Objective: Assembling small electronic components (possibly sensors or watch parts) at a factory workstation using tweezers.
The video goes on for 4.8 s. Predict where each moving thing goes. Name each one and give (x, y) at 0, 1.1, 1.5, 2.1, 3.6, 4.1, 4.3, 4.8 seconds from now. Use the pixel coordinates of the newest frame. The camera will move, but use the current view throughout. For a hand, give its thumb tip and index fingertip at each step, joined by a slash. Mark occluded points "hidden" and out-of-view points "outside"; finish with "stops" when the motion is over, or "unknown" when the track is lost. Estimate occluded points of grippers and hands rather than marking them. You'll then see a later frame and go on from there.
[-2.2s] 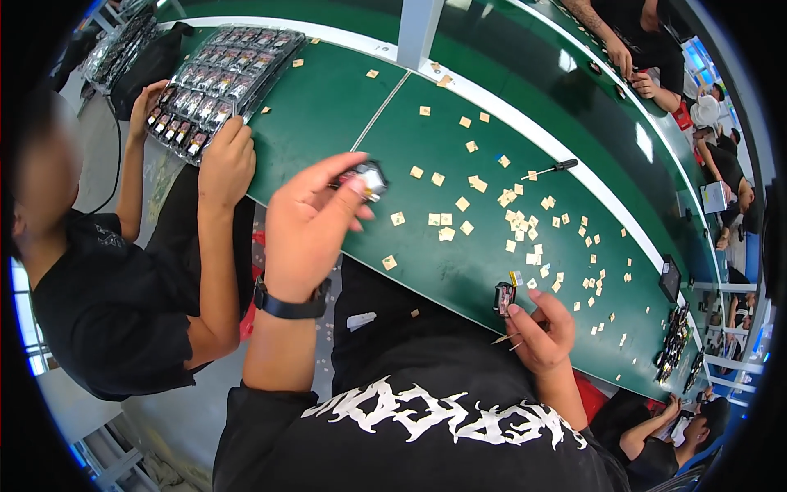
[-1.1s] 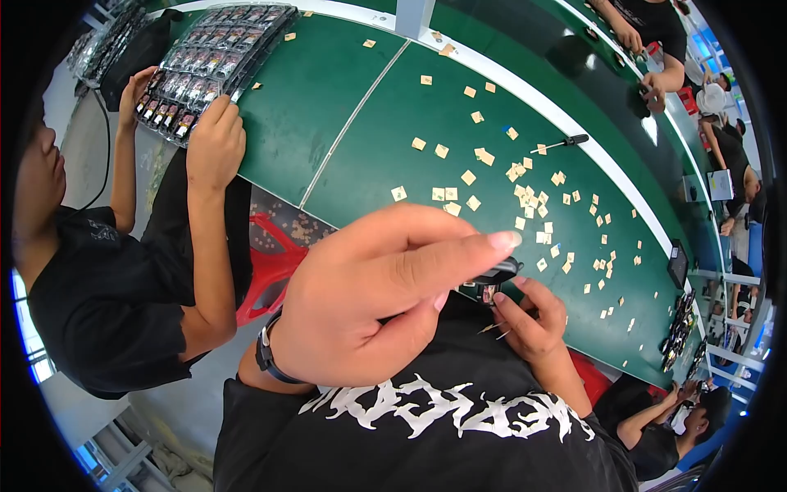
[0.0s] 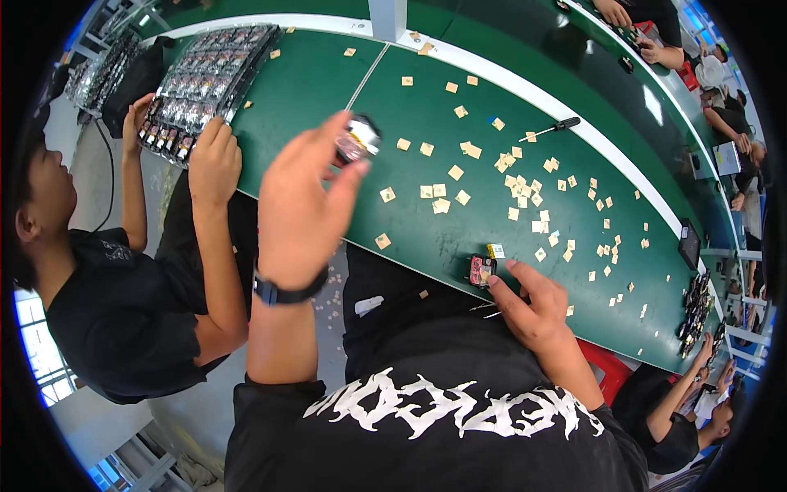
black watch case with circuit board and battery: (357, 139) (315, 126) hidden hidden hidden hidden hidden hidden
black watch case with circuit board and battery: (482, 269) (477, 254) (476, 248) (479, 249) (480, 252) (477, 250) stops
metal tweezers: (487, 310) (506, 284) (513, 273) (504, 266) (511, 264) (503, 256) (500, 255) (519, 243)
left hand: (359, 169)/(349, 117) (477, 264)/(485, 236) (478, 255)/(486, 231) (474, 254)/(484, 234) (475, 256)/(486, 239) (475, 260)/(484, 239) stops
right hand: (506, 294)/(496, 278) (508, 290)/(513, 265) (508, 281)/(504, 278) (491, 269)/(496, 269) (504, 267)/(506, 252) (499, 261)/(501, 250) (495, 260)/(494, 248) (485, 251)/(505, 250)

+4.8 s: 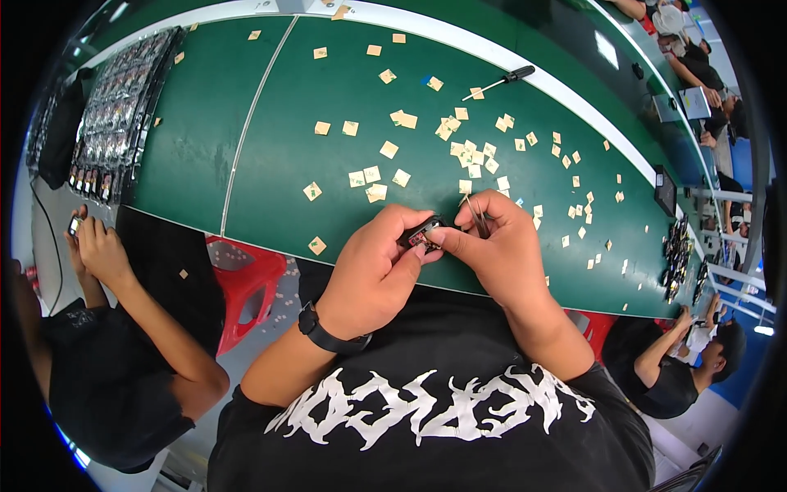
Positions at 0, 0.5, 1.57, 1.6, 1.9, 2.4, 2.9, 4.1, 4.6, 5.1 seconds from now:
black watch case with circuit board and battery: (423, 234) (444, 229) (436, 221) (434, 222) (437, 224) (579, 245) (544, 230) (193, 144) hidden hidden
black watch case with circuit board and battery: hidden hidden hidden hidden hidden hidden hidden (508, 227) (496, 216) (491, 214)
metal tweezers: (477, 219) (457, 231) hidden hidden hidden hidden hidden (587, 269) hidden hidden
left hand: (421, 250)/(432, 219) (405, 233)/(410, 202) (396, 218)/(377, 184) (396, 219)/(376, 184) (408, 234)/(382, 177) (489, 248)/(486, 181) (460, 227)/(456, 156) (500, 225)/(502, 223) (491, 225)/(491, 211) (488, 225)/(485, 194)
right hand: (438, 233)/(462, 229) (438, 240)/(445, 228) (705, 346)/(694, 352) (706, 338)/(695, 344) (657, 251)/(665, 249) (661, 280)/(664, 277) (660, 285)/(666, 278) (565, 270)/(571, 249) (544, 286)/(516, 309) (553, 237)/(548, 295)

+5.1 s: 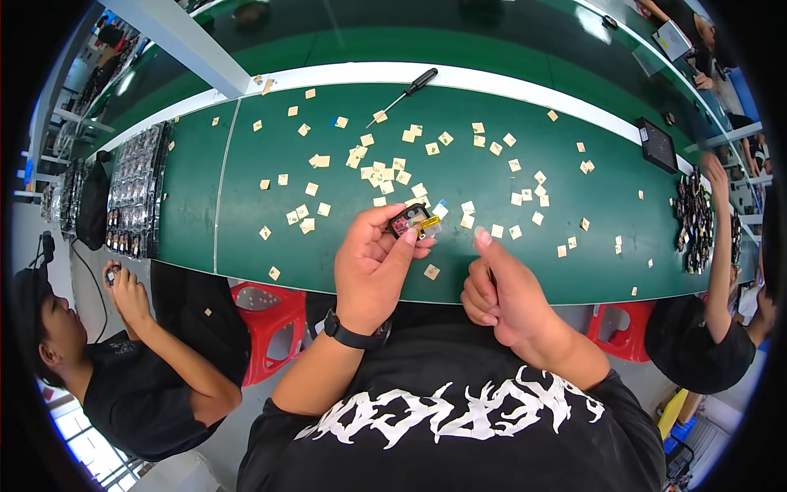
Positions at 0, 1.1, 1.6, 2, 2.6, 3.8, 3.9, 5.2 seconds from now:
black watch case with circuit board and battery: (412, 223) (409, 226) (414, 231) (420, 230) (420, 234) (411, 233) (411, 232) (410, 245)
metal tweezers: hidden (448, 257) (445, 247) (444, 250) hidden (460, 229) (460, 229) (482, 231)
left hand: (410, 234)/(403, 206) (406, 238)/(399, 221) (403, 235)/(404, 202) (409, 238)/(416, 209) (414, 237)/(423, 211) (422, 245)/(425, 217) (422, 245)/(426, 217) (428, 243)/(430, 228)
right hand: (486, 231)/(493, 294) (432, 248)/(433, 254) (433, 254)/(434, 255) (443, 255)/(445, 256) (453, 249)/(459, 242) (440, 237)/(436, 228) (439, 237)/(436, 228) (462, 240)/(463, 242)

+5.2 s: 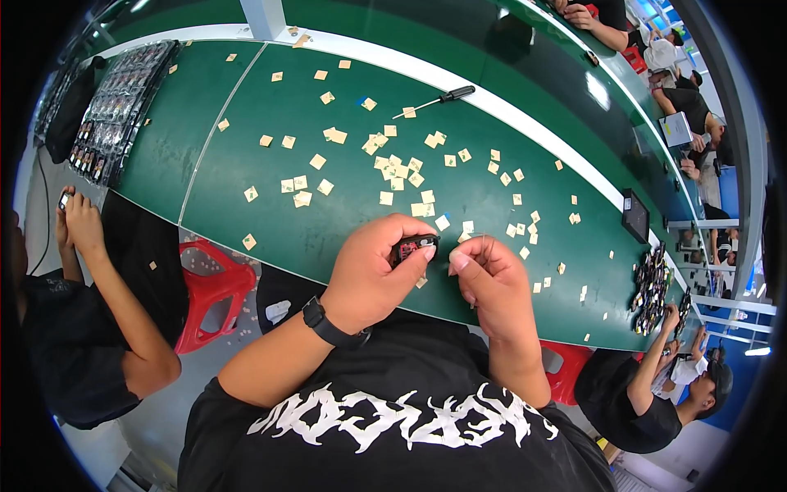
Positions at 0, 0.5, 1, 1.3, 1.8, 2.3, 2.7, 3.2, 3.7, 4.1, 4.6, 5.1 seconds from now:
black watch case with circuit board and battery: (414, 248) (418, 243) (423, 248) (419, 235) (428, 243) (422, 230) (241, 153) (173, 162) (166, 158) hidden hidden hidden
black watch case with circuit board and battery: hidden hidden hidden hidden hidden hidden hidden hidden hidden (634, 304) (422, 263) (400, 253)
metal tweezers: (478, 252) (469, 252) (469, 254) hidden hidden hidden hidden hidden hidden hidden (436, 345) (440, 275)
tan adhesive backing square: hidden hidden hidden hidden hidden hidden hidden hidden hidden hidden (423, 330) (436, 311)
left hand: (425, 251)/(429, 236) (419, 248)/(434, 222) (415, 247)/(437, 224) (417, 250)/(430, 210) (420, 254)/(433, 222) (414, 252)/(430, 206) (249, 159)/(244, 133) (182, 151)/(167, 149) (309, 212)/(300, 193) (366, 261)/(374, 245) (411, 262)/(429, 237) (395, 252)/(403, 231)
right hand: (458, 256)/(457, 258) (442, 257)/(441, 258) (439, 261)/(438, 262) (498, 253)/(494, 254) (627, 297)/(637, 298) (636, 294)/(644, 289) (638, 299)/(644, 297) (637, 297)/(640, 300) (637, 306)/(641, 301) (626, 306)/(632, 303) (443, 298)/(449, 292) (435, 280)/(437, 271)

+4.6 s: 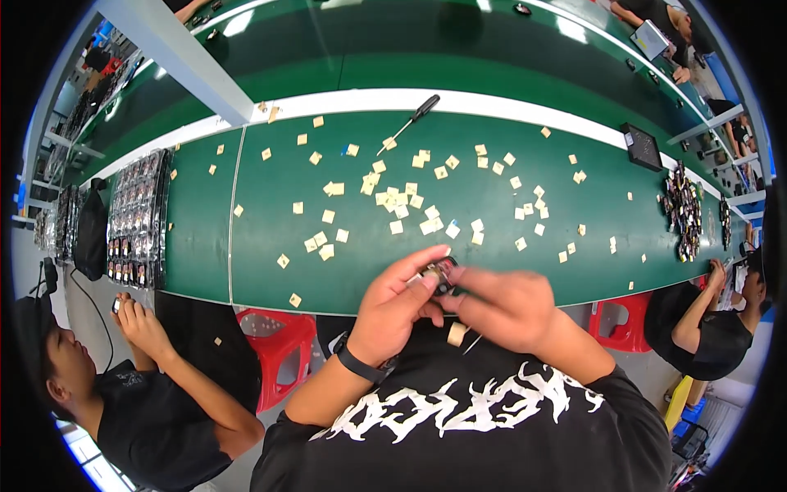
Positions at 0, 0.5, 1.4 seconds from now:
black watch case with circuit board and battery: (440, 276) (420, 272) (438, 283)
metal tweezers: (471, 343) (461, 280) (483, 283)
tan adhesive backing square: (456, 333) (463, 313) (475, 278)
left hand: (431, 278)/(443, 249) (415, 273)/(417, 253) (427, 283)/(432, 276)
right hand: (468, 300)/(468, 294) (458, 285)/(457, 277) (459, 289)/(458, 285)

